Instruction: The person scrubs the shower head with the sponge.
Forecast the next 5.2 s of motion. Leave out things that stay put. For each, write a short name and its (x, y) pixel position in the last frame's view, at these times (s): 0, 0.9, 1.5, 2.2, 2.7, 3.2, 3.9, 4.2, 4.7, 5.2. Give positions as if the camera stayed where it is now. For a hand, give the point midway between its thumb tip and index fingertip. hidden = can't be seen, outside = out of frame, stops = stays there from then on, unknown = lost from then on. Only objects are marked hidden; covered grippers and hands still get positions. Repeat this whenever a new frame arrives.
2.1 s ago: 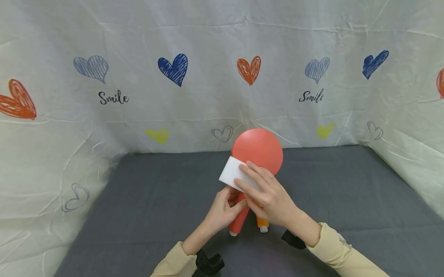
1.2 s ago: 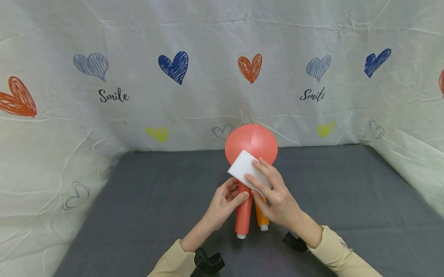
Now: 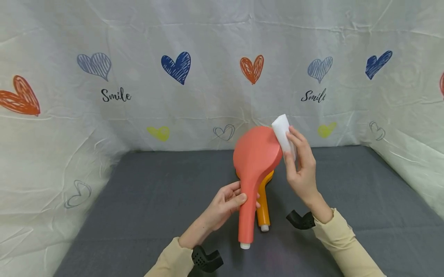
coral red shower head: (253, 171) (261, 171) (257, 164) (256, 169) (250, 179) (257, 172) (247, 178) (248, 176) (241, 183) (259, 164)
white sponge: (284, 136) (291, 134) (293, 154) (297, 150) (278, 154) (297, 146) (263, 159) (283, 147) (251, 168) (303, 147)
left hand: (238, 188) (240, 189) (233, 183) (229, 179) (228, 180) (229, 179) (223, 179) (221, 177) (221, 179) (228, 181)
right hand: (269, 144) (282, 139) (280, 154) (284, 147) (269, 161) (287, 148) (250, 170) (262, 159) (237, 178) (284, 151)

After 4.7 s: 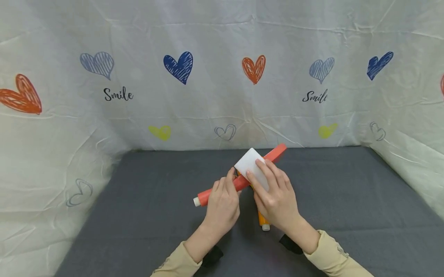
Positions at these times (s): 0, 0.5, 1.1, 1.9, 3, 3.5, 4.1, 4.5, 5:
coral red shower head: (242, 182) (261, 164) (249, 181) (257, 181) (256, 179) (256, 175) (257, 175) (255, 157) (250, 165)
white sponge: (253, 168) (305, 148) (260, 167) (266, 165) (268, 171) (282, 160) (275, 154) (254, 177) (239, 208)
left hand: (223, 178) (229, 181) (239, 184) (244, 191) (241, 189) (241, 188) (242, 189) (235, 185) (229, 183)
right hand: (239, 178) (286, 151) (246, 176) (250, 173) (256, 175) (266, 166) (258, 161) (241, 185) (230, 217)

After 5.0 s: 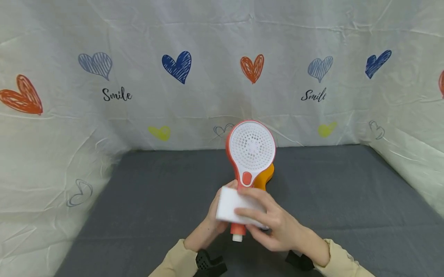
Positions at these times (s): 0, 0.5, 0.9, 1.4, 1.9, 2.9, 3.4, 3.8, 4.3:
coral red shower head: (248, 164) (248, 163) (247, 163) (238, 160) (243, 159) (237, 159) (241, 160) (240, 160) (246, 184)
white sponge: (238, 207) (237, 206) (245, 195) (237, 224) (253, 182) (247, 193) (250, 185) (240, 217) (255, 173)
right hand: (229, 216) (229, 217) (235, 207) (230, 229) (237, 194) (235, 205) (235, 200) (230, 225) (239, 186)

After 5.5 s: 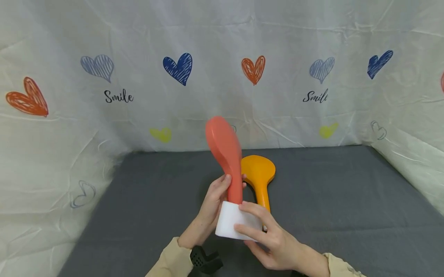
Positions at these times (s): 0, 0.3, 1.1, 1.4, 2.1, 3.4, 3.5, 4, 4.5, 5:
coral red shower head: (230, 160) (238, 159) (236, 159) (233, 156) (238, 157) (232, 158) (232, 157) (238, 162) (242, 159) (233, 154)
white sponge: (237, 222) (244, 187) (240, 211) (249, 171) (243, 183) (251, 200) (252, 200) (258, 168) (261, 187) (250, 200)
left hand: (224, 174) (230, 180) (227, 175) (230, 178) (228, 178) (225, 174) (225, 175) (232, 178) (232, 178) (223, 171)
right hand: (227, 228) (231, 200) (228, 219) (234, 188) (230, 197) (237, 206) (238, 206) (242, 177) (246, 188) (237, 203)

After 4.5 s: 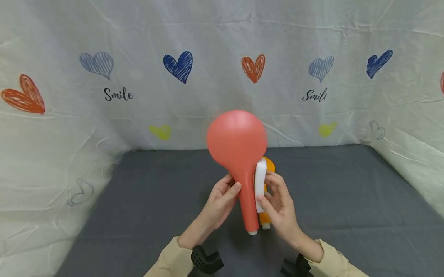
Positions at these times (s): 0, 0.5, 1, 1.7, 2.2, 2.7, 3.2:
coral red shower head: (241, 157) (232, 152) (234, 157) (223, 165) (214, 181) stops
white sponge: (260, 185) (249, 198) (248, 180) (252, 200) (287, 193) (288, 200) (288, 201)
left hand: (231, 176) (222, 169) (225, 172) (213, 172) (204, 183) stops
right hand: (244, 186) (236, 201) (234, 191) (238, 208) (271, 190) (271, 199) (269, 201)

